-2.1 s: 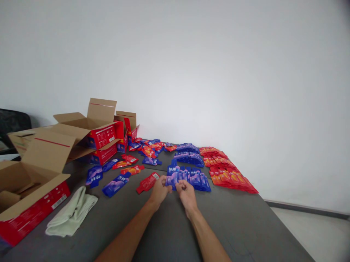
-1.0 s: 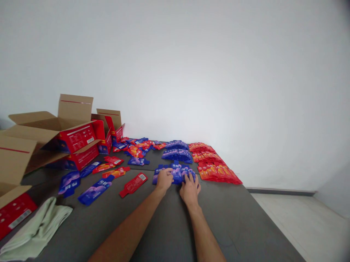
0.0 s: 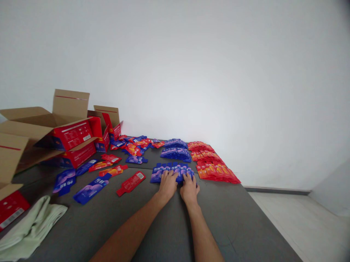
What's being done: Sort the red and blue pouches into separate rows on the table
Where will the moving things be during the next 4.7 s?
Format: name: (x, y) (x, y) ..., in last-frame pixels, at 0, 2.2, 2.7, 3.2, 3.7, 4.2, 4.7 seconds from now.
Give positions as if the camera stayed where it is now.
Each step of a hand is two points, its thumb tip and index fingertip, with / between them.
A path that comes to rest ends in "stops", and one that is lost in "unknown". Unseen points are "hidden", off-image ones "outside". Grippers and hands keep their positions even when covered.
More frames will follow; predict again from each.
blue pouch: (91, 190) (119, 183) (140, 180) (142, 180) (145, 178) (145, 176) (143, 179)
right hand: (186, 184)/(183, 175) (126, 193)/(123, 185) (138, 189)/(140, 178) (144, 192)/(141, 180) (148, 188)/(148, 177) (146, 185)/(148, 189) (146, 187)/(151, 191)

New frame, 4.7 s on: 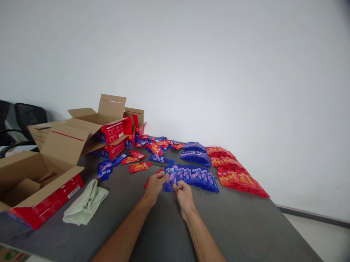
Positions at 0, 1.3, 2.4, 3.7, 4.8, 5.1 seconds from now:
blue pouch: (170, 177) (191, 175) (192, 175) hidden hidden hidden
blue pouch: (105, 170) (105, 170) (105, 170) (104, 168) (125, 174) (132, 176)
blue pouch: (119, 160) (119, 160) (119, 160) (116, 159) (138, 168) (143, 171)
red and orange pouch: (140, 167) (140, 167) (140, 167) (139, 166) (148, 168) (149, 169)
red and orange pouch: (130, 160) (130, 160) (130, 160) (130, 160) (143, 161) (142, 163)
right hand: (174, 185)/(177, 189) (197, 187)/(196, 175) (197, 184)/(197, 177) (132, 175)/(129, 166) (141, 185)/(140, 172) (146, 189)/(145, 176)

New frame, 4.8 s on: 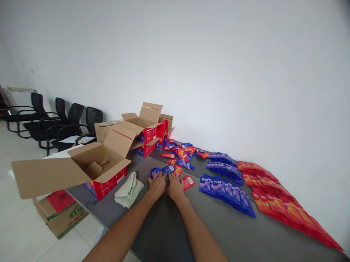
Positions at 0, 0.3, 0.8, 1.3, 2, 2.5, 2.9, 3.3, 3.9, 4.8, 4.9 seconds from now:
blue pouch: (156, 173) (162, 177) (173, 178) (201, 183) (202, 186) (199, 198) (200, 199) (197, 191) (201, 199) (204, 192) (207, 191)
blue pouch: (168, 170) (173, 174) (176, 174) (171, 176) stops
left hand: (164, 180)/(167, 175) (166, 182)/(168, 174) (172, 181)/(174, 178) (192, 181)/(197, 180) (201, 188)/(203, 185) (201, 187)/(198, 192) (203, 188)/(201, 188) (197, 182)/(195, 179) (201, 186)/(198, 189) (199, 189)/(196, 186) (200, 195)/(197, 186)
right hand: (171, 187)/(169, 174) (175, 192)/(174, 179) (184, 187)/(182, 178) (206, 188)/(205, 183) (206, 190)/(204, 189) (205, 190)/(203, 193) (207, 189)/(203, 192) (201, 197)/(198, 188) (204, 191)/(204, 197) (206, 193)/(208, 199) (208, 193)/(211, 198)

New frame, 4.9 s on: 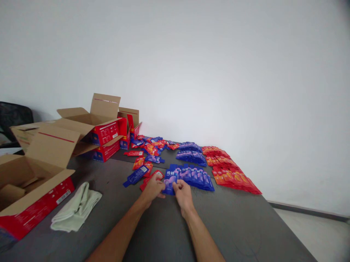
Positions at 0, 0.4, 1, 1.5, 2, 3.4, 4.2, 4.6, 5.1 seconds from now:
blue pouch: (171, 181) (173, 181) (179, 173) (181, 175) (183, 175) hidden hidden hidden hidden
blue pouch: (137, 175) (137, 175) (137, 175) (137, 175) (137, 175) (146, 172) (164, 179) (166, 174) (165, 181)
left hand: (166, 186)/(164, 178) (171, 193)/(173, 181) (177, 179)/(178, 171) (177, 179)/(180, 175) (179, 181)/(181, 174) (145, 177)/(148, 172) (156, 174)/(157, 169) (159, 174)/(158, 175) (164, 179)/(165, 176)
right hand: (173, 183)/(176, 187) (177, 180)/(179, 180) (192, 182)/(190, 175) (191, 185)/(191, 176) (191, 185)/(191, 175) (167, 186)/(164, 176) (169, 183)/(172, 187) (171, 182)/(176, 188) (172, 180)/(171, 184)

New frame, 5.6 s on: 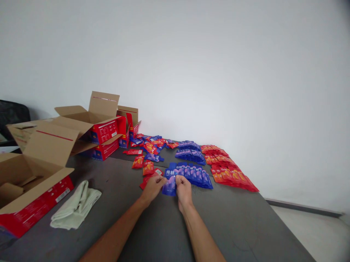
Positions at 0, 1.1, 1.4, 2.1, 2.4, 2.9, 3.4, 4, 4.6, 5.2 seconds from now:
blue pouch: (170, 181) (193, 173) (194, 173) hidden hidden hidden hidden hidden hidden hidden
blue pouch: (154, 158) (154, 158) (154, 158) (154, 158) (154, 158) (157, 158) (156, 160) (163, 161) (177, 172) (174, 174)
left hand: (168, 180)/(166, 184) (199, 181)/(201, 173) (200, 182)/(200, 175) (177, 173)/(178, 167) (160, 168)/(161, 162) (152, 160)/(154, 154) (155, 157)/(156, 159) (160, 160)/(160, 165) (175, 179)/(175, 174) (172, 173)/(170, 178)
right hand: (177, 176)/(176, 183) (206, 183)/(204, 174) (206, 185)/(204, 175) (184, 176)/(182, 167) (166, 169)/(165, 162) (157, 167)/(157, 158) (157, 165)/(158, 156) (162, 166)/(161, 160) (180, 178)/(179, 171) (176, 182)/(177, 183)

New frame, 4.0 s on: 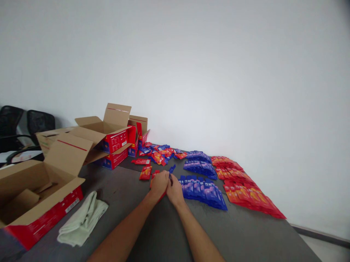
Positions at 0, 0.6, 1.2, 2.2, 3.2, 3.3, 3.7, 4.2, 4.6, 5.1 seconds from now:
blue pouch: (171, 174) (186, 188) (183, 190) (190, 193) (206, 190) (205, 190) (205, 189) hidden hidden hidden
left hand: (167, 173)/(168, 178) (184, 196)/(183, 190) (181, 190)/(179, 195) (188, 189)/(187, 188) (206, 199)/(205, 190) (205, 199)/(205, 190) (204, 199)/(204, 190) (200, 201)/(200, 188) (186, 200)/(186, 188) (169, 192)/(169, 183)
right hand: (170, 180)/(169, 173) (189, 195)/(188, 187) (185, 200)/(187, 201) (193, 201)/(196, 189) (212, 200)/(210, 192) (212, 201)/(210, 192) (212, 202)/(209, 192) (208, 201)/(207, 190) (196, 201)/(193, 191) (174, 194)/(172, 184)

